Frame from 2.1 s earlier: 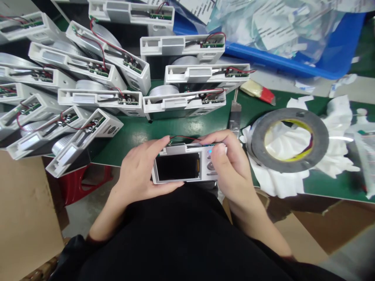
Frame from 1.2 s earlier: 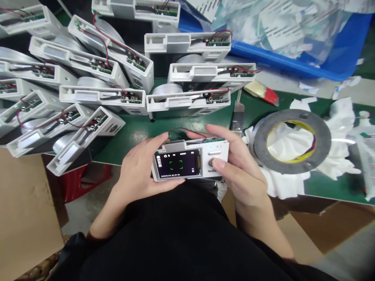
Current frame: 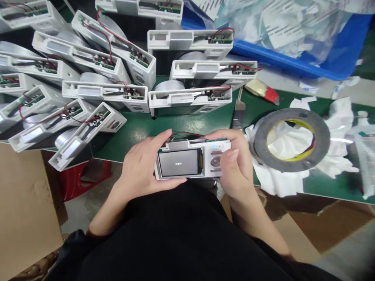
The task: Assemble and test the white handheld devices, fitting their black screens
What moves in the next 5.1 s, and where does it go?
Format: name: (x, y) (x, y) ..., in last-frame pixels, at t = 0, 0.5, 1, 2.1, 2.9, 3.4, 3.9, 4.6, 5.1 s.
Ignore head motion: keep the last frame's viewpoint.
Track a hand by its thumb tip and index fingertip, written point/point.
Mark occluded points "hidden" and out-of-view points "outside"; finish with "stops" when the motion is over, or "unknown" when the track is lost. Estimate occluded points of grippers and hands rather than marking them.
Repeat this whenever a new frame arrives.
white handheld camera device: (192, 160) (191, 158) (186, 155) (194, 159) stops
left hand: (186, 177)/(176, 129) (186, 179)/(170, 132) (177, 167)/(169, 136) unknown
right hand: (223, 150)/(205, 139) (222, 151)/(206, 134) (192, 156)/(185, 157) outside outside unknown

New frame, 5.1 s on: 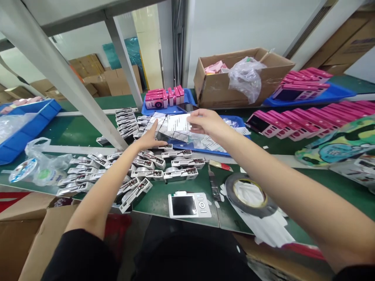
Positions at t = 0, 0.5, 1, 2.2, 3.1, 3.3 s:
black-framed screen cover: (180, 123) (165, 232) (164, 238) (176, 250) (165, 238) (160, 230)
teal and white backing film: (180, 123) (165, 232) (164, 238) hidden (181, 256) (182, 258)
left hand: (168, 142)/(165, 123) outside/(166, 203) (155, 233)/(172, 233) (175, 280)/(186, 242) (163, 250)/(167, 224) (162, 244)/(157, 218)
right hand: (182, 116)/(185, 118) (178, 218)/(178, 220) (176, 246)/(179, 246) (187, 237)/(187, 243) (198, 251)/(199, 264) (200, 255)/(200, 268)

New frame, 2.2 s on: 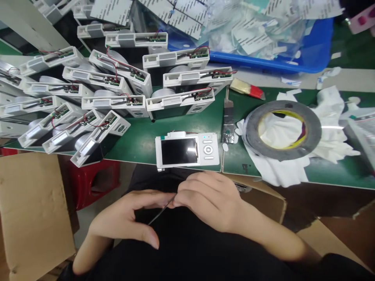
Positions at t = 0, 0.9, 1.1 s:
black-framed screen cover: (161, 211) (145, 198) (137, 187)
left hand: (158, 251)/(177, 197) (140, 218)/(149, 178) (142, 204)/(133, 172)
right hand: (179, 196)/(178, 200) (197, 216)/(193, 223) (196, 216)/(193, 221)

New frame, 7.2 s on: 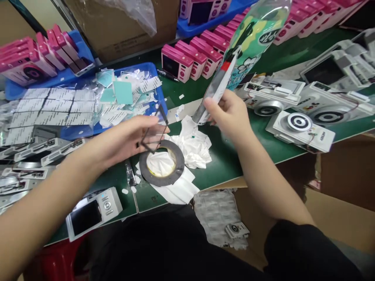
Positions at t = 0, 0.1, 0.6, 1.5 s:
black-framed screen cover: (155, 130) (167, 119) (185, 110) (184, 106)
silver B-7000 glue tube: (217, 87) (222, 85) (228, 85) (239, 85)
left hand: (168, 111)/(169, 123) (176, 105)/(175, 118) (190, 96)/(193, 113) (190, 95)/(197, 108)
right hand: (204, 98)/(206, 100) (202, 103)/(206, 101) (209, 98)/(211, 101) (241, 76)/(225, 93)

